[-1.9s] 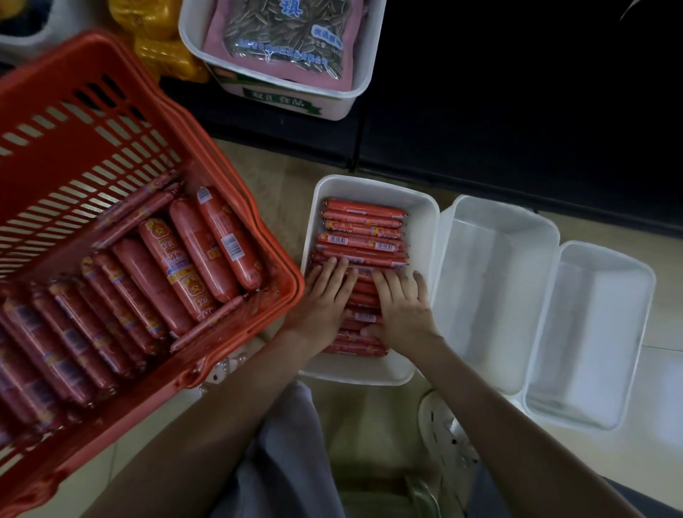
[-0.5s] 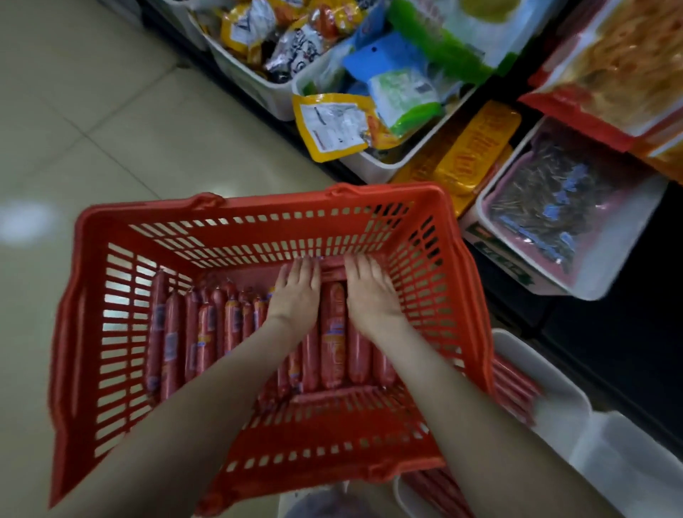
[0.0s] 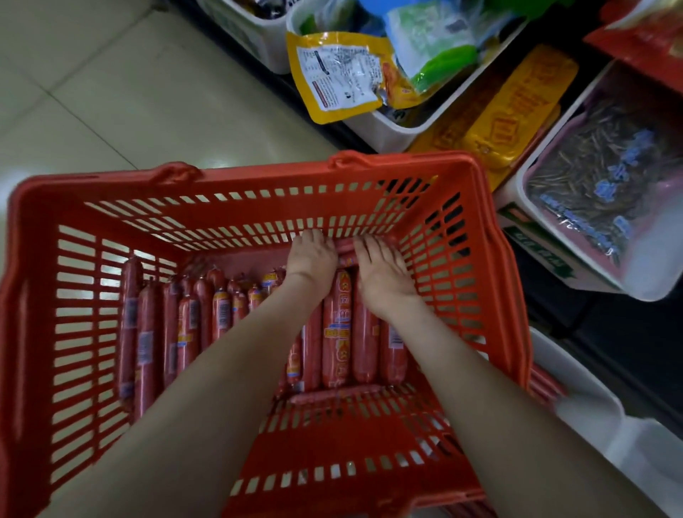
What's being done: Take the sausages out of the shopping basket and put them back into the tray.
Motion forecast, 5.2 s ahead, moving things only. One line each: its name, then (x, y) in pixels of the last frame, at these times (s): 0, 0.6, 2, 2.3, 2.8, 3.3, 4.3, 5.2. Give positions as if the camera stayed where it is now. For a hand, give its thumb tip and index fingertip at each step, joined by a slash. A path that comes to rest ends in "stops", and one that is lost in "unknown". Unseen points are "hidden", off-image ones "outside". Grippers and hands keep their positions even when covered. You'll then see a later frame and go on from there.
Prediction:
thin red sausage: (336, 394) (336, 394) (336, 394) (336, 394) (336, 394) (322, 400) (280, 250) (277, 255)
thin red sausage: (346, 260) (346, 260) (346, 260) (346, 260) (346, 260) (346, 260) (321, 260) (320, 260)
left hand: (325, 258)/(321, 233) (323, 280)/(331, 258) (545, 517)/(547, 469) (351, 381)/(357, 345) (296, 359)/(318, 333) (296, 365)/(321, 335) (247, 284)/(249, 263) (261, 272)/(254, 264)
right hand: (366, 271)/(359, 229) (359, 276)/(339, 231) (535, 481)/(571, 433) (632, 387)/outside (344, 384)/(327, 366) (352, 390)/(320, 381) (354, 256)/(339, 226) (360, 278)/(354, 267)

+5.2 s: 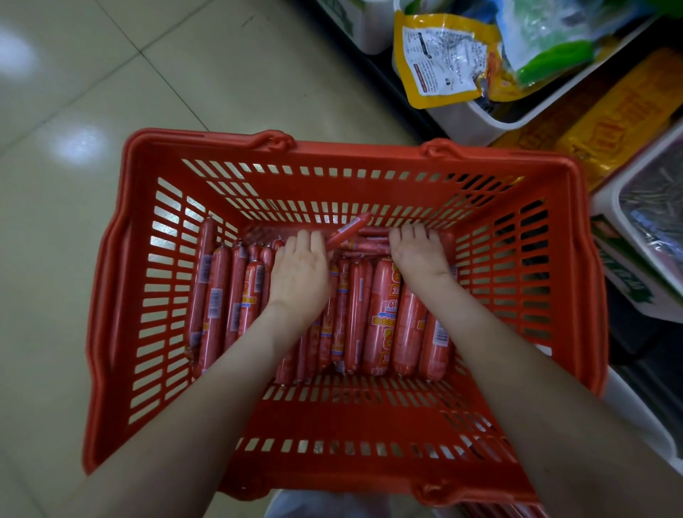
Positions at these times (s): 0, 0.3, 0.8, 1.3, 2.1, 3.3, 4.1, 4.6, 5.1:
thin red sausage: (339, 235) (340, 234) (341, 229) outside (535, 457) hidden hidden hidden hidden
thin red sausage: (374, 247) (374, 246) (381, 239) (675, 462) (518, 459) hidden hidden hidden hidden
pair of thin red sausages: (379, 232) (379, 232) (379, 232) (379, 232) (379, 232) (381, 246) (389, 250) (389, 218) (554, 418)
left hand: (322, 250)/(315, 240) (315, 255)/(314, 243) (315, 255)/(312, 242) (662, 515)/(648, 414) (474, 506)/(517, 470) (325, 292)/(309, 265) (319, 294)/(314, 266) (382, 284)/(377, 250) (575, 456)/(571, 405)
right hand: (412, 270)/(406, 259) (406, 260)/(404, 266) (411, 257)/(407, 251) outside outside/(535, 492) (404, 253)/(394, 230) (406, 249)/(395, 227) (422, 243)/(418, 212) (590, 481)/(581, 452)

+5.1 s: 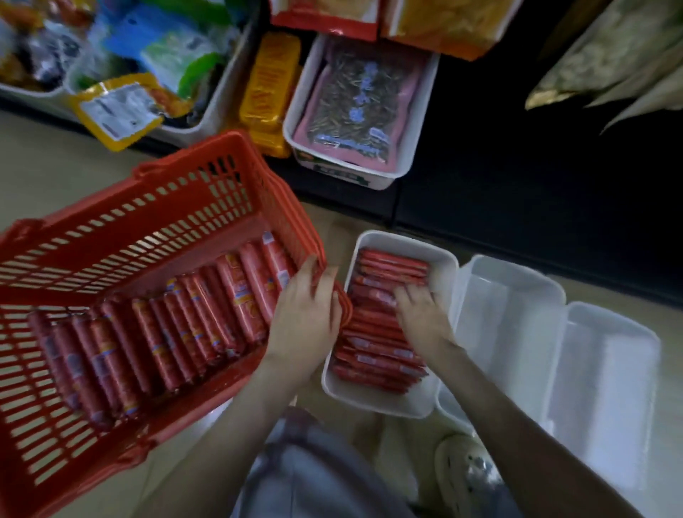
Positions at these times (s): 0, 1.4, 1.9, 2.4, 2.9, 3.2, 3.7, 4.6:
pair of thin red sausages: (390, 286) hidden hidden hidden hidden hidden (389, 267) (389, 267)
bunch of four red sausages: hidden (46, 401) (134, 345) (111, 345) (34, 425) hidden hidden (518, 377)
left hand: (329, 296)/(326, 270) (18, 458)/outside (119, 356)/(42, 359) (117, 357)/(104, 351) (174, 419)/(117, 343) unknown
right hand: (401, 308)/(396, 295) (69, 371)/(29, 326) (127, 367)/(177, 328) (119, 345)/(123, 332) (94, 369)/(83, 322) unknown

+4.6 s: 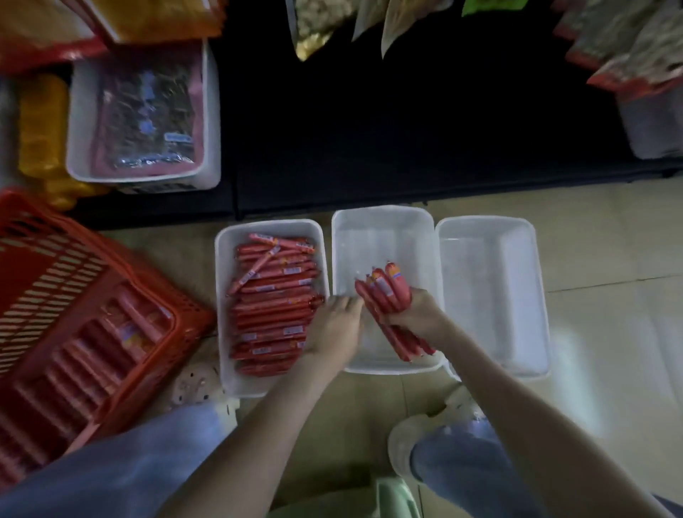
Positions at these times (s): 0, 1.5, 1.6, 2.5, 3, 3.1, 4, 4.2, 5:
bunch of four red sausages: (395, 312) (378, 335) stops
small bunch of red sausages: hidden hidden hidden (27, 397) outside outside (412, 279) (382, 285) (372, 291)
red wrapped sausage: hidden hidden hidden (24, 413) outside outside (310, 286) (289, 272) (336, 259)
left hand: (354, 328)/(356, 310) outside outside (37, 433)/outside outside outside (328, 309)/(321, 329) (296, 287)/(298, 299) (332, 272)/(324, 262)
right hand: (378, 317)/(379, 304) (73, 309)/(44, 253) outside (40, 399)/(16, 378) outside outside (392, 296)/(394, 278) (385, 294)/(373, 274) (381, 311)/(373, 273)

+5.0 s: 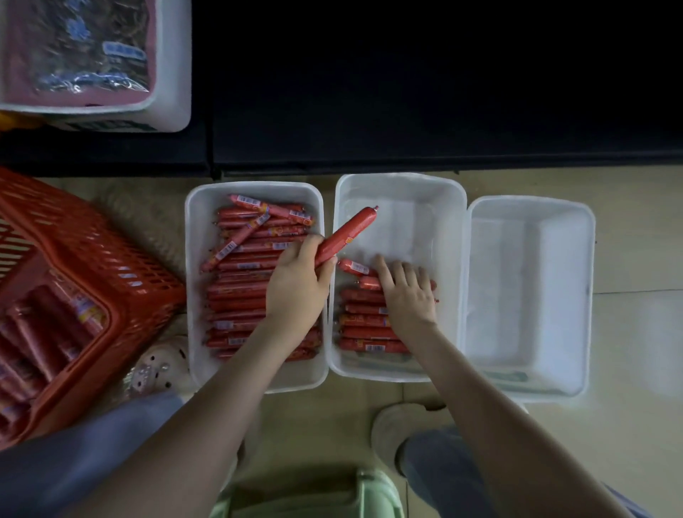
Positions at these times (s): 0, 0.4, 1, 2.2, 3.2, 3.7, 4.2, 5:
small bunch of red sausages: (379, 278) (382, 279) (378, 285) (390, 286) hidden hidden hidden (385, 285)
red wrapped sausage: (337, 240) (356, 233) (347, 225) (384, 263) hidden hidden hidden (379, 257)
left hand: (330, 257)/(322, 243) (340, 254)/(334, 235) (337, 250)/(326, 233) (377, 274)/(387, 240) outside outside outside unknown
right hand: (387, 302)/(382, 256) (389, 297)/(379, 254) (392, 298)/(383, 261) (401, 281)/(405, 245) outside (13, 337)/(30, 329) outside unknown

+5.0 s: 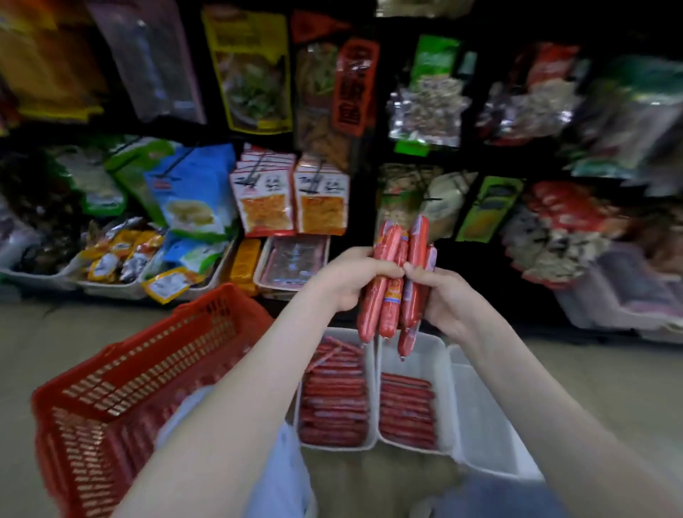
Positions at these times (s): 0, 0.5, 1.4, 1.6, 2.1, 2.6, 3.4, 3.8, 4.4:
pair of red sausages: (415, 286) (466, 365) (416, 352) (401, 355) (403, 372) (399, 365) (407, 360) stops
red wrapped sausage: hidden (450, 340) (390, 352) (373, 351) (372, 350) (368, 350) (406, 346) (405, 354) (405, 354)
bunch of red sausages: (382, 283) (427, 356) (380, 362) (365, 362) (365, 361) (362, 362) (384, 355) (383, 360) (395, 378)
left hand: (405, 282)/(412, 270) (445, 351)/(444, 341) (392, 355)/(388, 347) (376, 354)/(373, 349) (375, 352)/(372, 348) (371, 351)/(367, 348) (391, 345)/(387, 344) (391, 349)/(387, 349) (404, 381)/(394, 375)
right hand: (409, 275)/(397, 274) (454, 351)/(450, 345) (412, 349)/(412, 351) (402, 355)/(401, 351) (406, 381)/(392, 355) (391, 371)/(392, 350) (411, 351)/(408, 341) (394, 354)/(393, 342) (418, 435)/(402, 418)

